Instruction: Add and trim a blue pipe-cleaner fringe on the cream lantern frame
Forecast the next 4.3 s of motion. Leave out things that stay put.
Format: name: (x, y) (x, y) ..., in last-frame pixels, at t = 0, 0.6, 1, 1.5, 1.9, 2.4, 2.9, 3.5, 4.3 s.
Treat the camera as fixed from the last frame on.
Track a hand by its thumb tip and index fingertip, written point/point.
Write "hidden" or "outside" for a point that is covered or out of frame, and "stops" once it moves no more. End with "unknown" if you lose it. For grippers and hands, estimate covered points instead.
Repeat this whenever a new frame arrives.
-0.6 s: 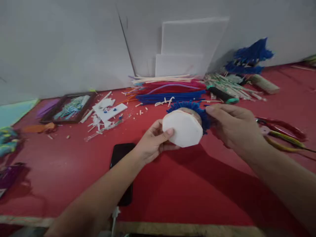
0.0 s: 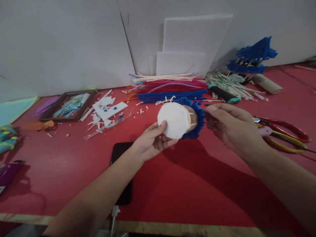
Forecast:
cream lantern frame with blue fringe: (181, 119) (180, 119) (181, 119) (187, 121) (194, 128) (192, 120) stops
left hand: (169, 121)/(170, 122) (170, 120)/(171, 121) (170, 121)/(170, 122) (182, 127)/(175, 129) (190, 139)/(178, 124) (184, 129)/(177, 125) (186, 133)/(178, 126) stops
right hand: (207, 106)/(206, 115) (204, 110)/(204, 120) (204, 111)/(205, 120) (206, 108)/(205, 118) (206, 106)/(204, 114) (215, 101)/(214, 104) unknown

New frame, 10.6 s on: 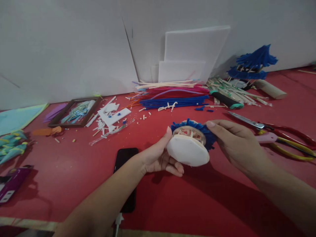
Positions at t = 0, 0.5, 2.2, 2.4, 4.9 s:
cream lantern frame with blue fringe: (191, 142) (192, 144) (185, 138) (185, 138) (192, 144)
right hand: (205, 122)/(201, 130) (206, 123)/(203, 131) (205, 130)/(207, 132) (205, 130)/(206, 134) (222, 150)/(212, 122)

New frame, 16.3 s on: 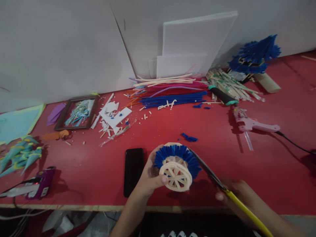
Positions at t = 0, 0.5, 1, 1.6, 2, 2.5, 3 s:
left hand: (168, 179)/(162, 148) (168, 178)/(164, 145) (169, 181)/(165, 145) (168, 189)/(169, 146) (167, 175)/(166, 157) (163, 171)/(164, 156) (165, 182)/(165, 155)

